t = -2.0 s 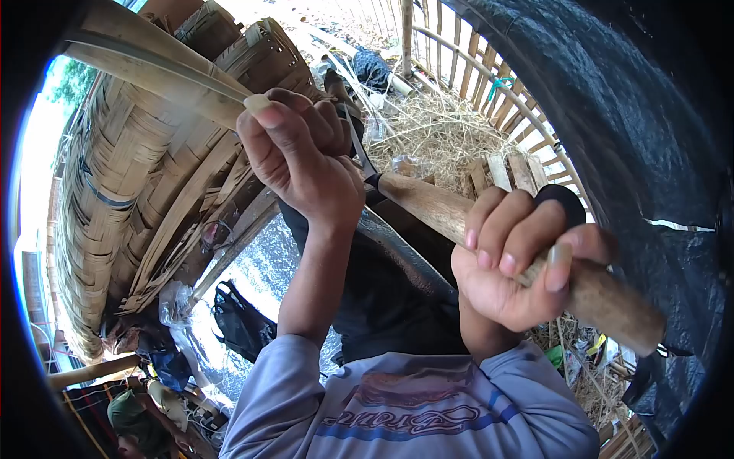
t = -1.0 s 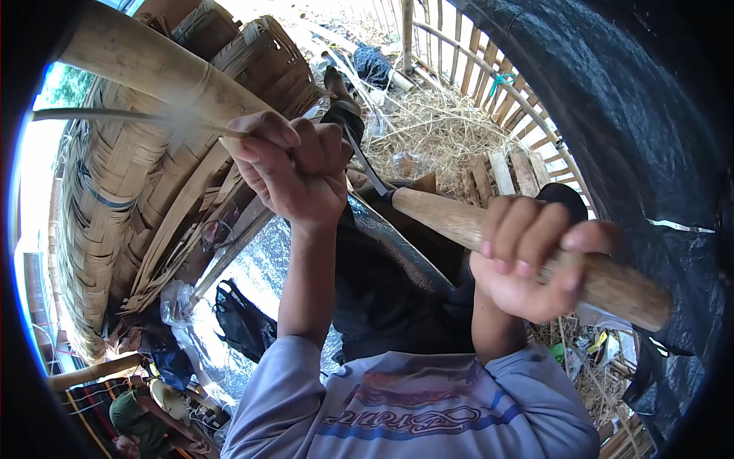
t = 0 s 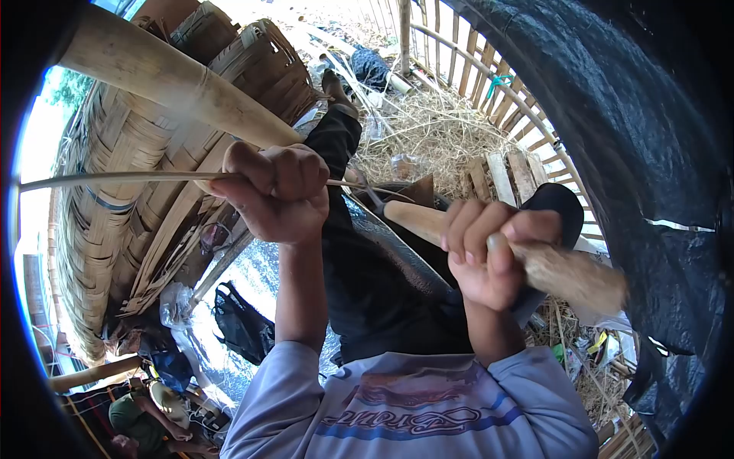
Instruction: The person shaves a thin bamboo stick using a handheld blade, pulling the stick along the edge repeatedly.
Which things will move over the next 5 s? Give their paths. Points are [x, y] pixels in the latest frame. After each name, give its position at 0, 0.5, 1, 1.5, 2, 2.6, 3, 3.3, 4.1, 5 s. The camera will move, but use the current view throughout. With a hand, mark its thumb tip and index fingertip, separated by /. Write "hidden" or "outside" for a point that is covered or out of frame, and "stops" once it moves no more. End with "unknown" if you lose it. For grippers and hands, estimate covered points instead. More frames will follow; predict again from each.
thin bamboo stick: [189, 176] [191, 190] [192, 202] [194, 194] [192, 202] [196, 208] [196, 210] [260, 199] [292, 257] [297, 247]
curved knife with wooden handle: [436, 227] [443, 234] [427, 218] [434, 241] [421, 233] [423, 227] [430, 213] [445, 188] [422, 200] [422, 204]
left hand: [195, 193]/[256, 189] [194, 203]/[257, 198] [194, 219]/[252, 210] [203, 205]/[257, 204] [205, 217]/[261, 213] [207, 217]/[264, 217] [202, 216]/[256, 209] [287, 200]/[312, 203] [299, 226]/[324, 248] [311, 218]/[328, 242]
right hand: [487, 255]/[515, 224] [546, 303]/[560, 256] [425, 211]/[441, 206] [503, 318]/[514, 276] [446, 293]/[481, 259] [479, 293]/[489, 256] [427, 197]/[439, 198] [465, 162]/[472, 168] [445, 184]/[453, 184] [435, 202]/[441, 205]

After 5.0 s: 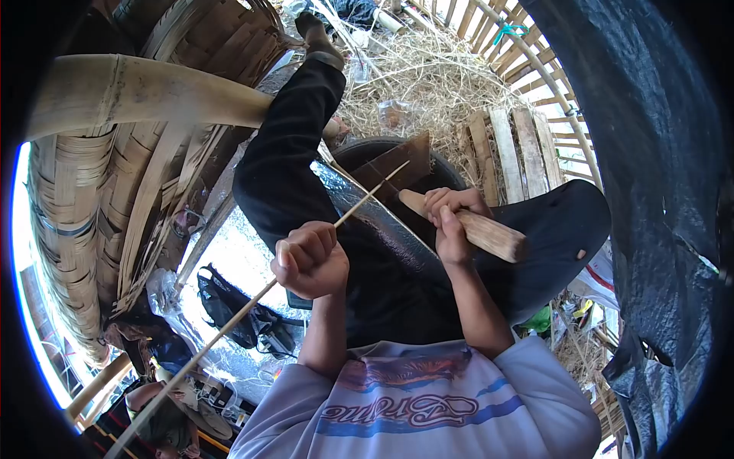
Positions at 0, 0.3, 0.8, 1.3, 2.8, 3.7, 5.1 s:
thin bamboo stick: [266, 290] [281, 296] [274, 287] [270, 277] [276, 278] [284, 283] [276, 273]
curved knife with wooden handle: [427, 208] [426, 197] [428, 197] [427, 183] [429, 184] [430, 179] [431, 176]
left hand: [278, 252]/[305, 270] [301, 255]/[324, 270] [290, 249]/[315, 264] [285, 235]/[309, 256] [295, 237]/[316, 256] [305, 247]/[324, 262] [298, 232]/[318, 252]
right hand: [444, 208]/[450, 210] [421, 196]/[429, 197] [438, 195]/[444, 196] [440, 176]/[445, 180] [432, 175]/[436, 176] [429, 172]/[435, 172] [429, 169]/[433, 169]

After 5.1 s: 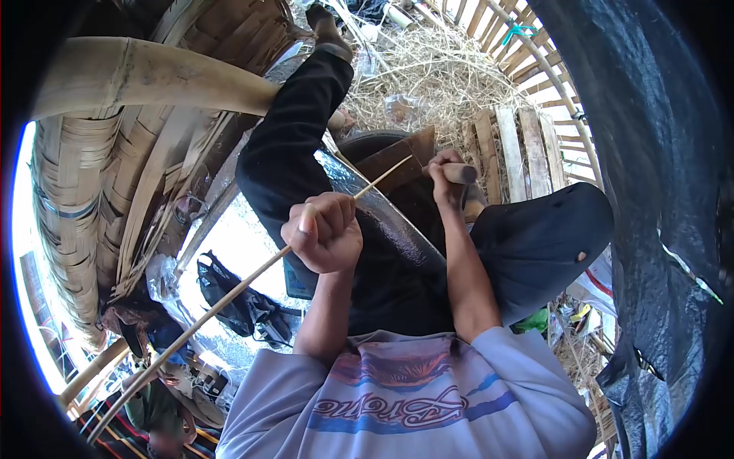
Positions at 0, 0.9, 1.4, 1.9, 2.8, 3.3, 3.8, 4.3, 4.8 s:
thin bamboo stick: [275, 258] [244, 243] [255, 249] [258, 239] [258, 238] [269, 237] [273, 239] [254, 241] [269, 242]
curved knife with wooden handle: [435, 171] [403, 228] [425, 205] [433, 189] [436, 183] [436, 178] [440, 180] [431, 184] [436, 180]
left hand: [300, 218]/[318, 239] [253, 203]/[278, 230] [267, 208]/[292, 234] [273, 196]/[295, 226] [275, 195]/[297, 225] [287, 194]/[308, 224] [292, 196]/[312, 227] [268, 201]/[294, 230] [288, 200]/[313, 230]
right hand: [432, 163]/[437, 164] [407, 254]/[417, 249] [422, 205]/[429, 206] [426, 187]/[433, 190] [426, 180]/[434, 180] [441, 175]/[447, 173] [440, 175]/[447, 174] [425, 187]/[433, 188] [441, 178]/[446, 176]

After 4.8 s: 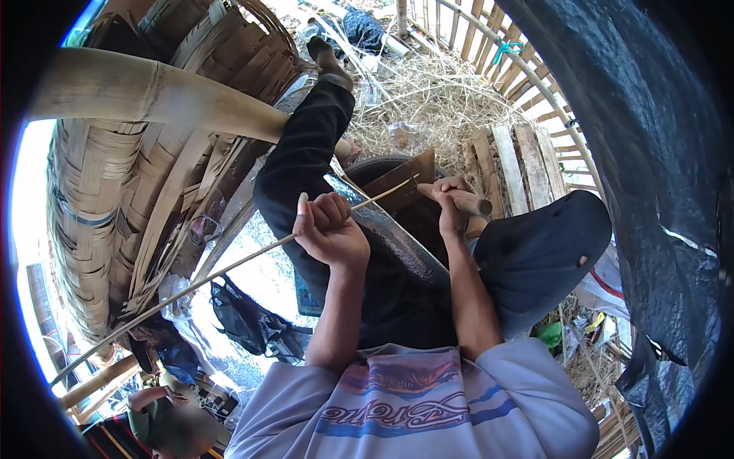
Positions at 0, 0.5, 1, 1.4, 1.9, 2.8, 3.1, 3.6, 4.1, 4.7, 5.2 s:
thin bamboo stick: [282, 241] [278, 242] [291, 245] [291, 247] [290, 242] [285, 243] [283, 242] [267, 235] stops
curved knife with wooden handle: [435, 193] [430, 196] [437, 196] [438, 202] [437, 207] [440, 204] [440, 203] [430, 199] [431, 207] [429, 211] [424, 212]
left hand: [300, 203]/[321, 232] [297, 205]/[313, 235] [307, 209]/[324, 236] [309, 210]/[324, 239] [308, 208]/[325, 237] [305, 211]/[318, 234] [302, 207]/[315, 233] [281, 202]/[298, 227] [274, 203]/[294, 229] [280, 200]/[297, 227] [284, 198]/[300, 226]
right hand: [439, 190]/[444, 189] [427, 200]/[433, 199] [430, 198]/[436, 198] [447, 205]/[453, 205] [434, 212]/[440, 214] [457, 205]/[456, 208] [467, 196]/[466, 202] [484, 191]/[479, 201] [481, 200]/[475, 211] stops

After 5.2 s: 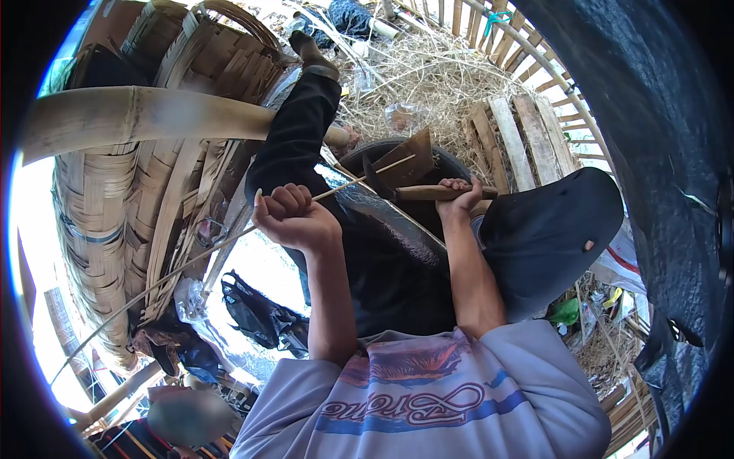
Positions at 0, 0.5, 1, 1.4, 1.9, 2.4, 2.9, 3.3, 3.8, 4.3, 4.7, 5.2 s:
thin bamboo stick: [247, 231] [249, 235] [248, 235] [251, 236] [247, 232] [251, 232] [252, 229] [243, 231] [260, 238] [261, 241] [258, 242] [256, 243]

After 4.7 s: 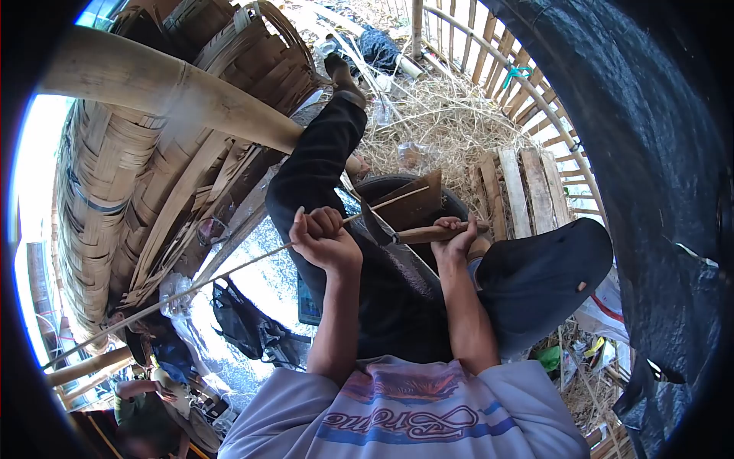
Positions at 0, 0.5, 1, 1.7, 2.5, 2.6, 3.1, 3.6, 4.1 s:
thin bamboo stick: [282, 248] [280, 248] [278, 248] [277, 245] [282, 249] [284, 249] [287, 247] [296, 166] [300, 169]
curved knife with wooden handle: [419, 235] [418, 234] [422, 232] [414, 239] [420, 235] [420, 237] [424, 232] [446, 217] [452, 219]
left hand: [296, 211]/[312, 238] [295, 213]/[311, 241] [292, 215]/[310, 240] [294, 215]/[310, 241] [296, 220]/[314, 244] [300, 220]/[317, 245] [302, 217]/[319, 241] [318, 158]/[338, 187] [314, 164]/[340, 192]
right hand: [474, 213]/[463, 225] [474, 213]/[463, 226] [474, 211]/[462, 225] [468, 210]/[458, 224] [476, 213]/[464, 226] [475, 213]/[463, 227] [483, 215]/[472, 225] [512, 210]/[496, 222] [515, 215]/[501, 227]

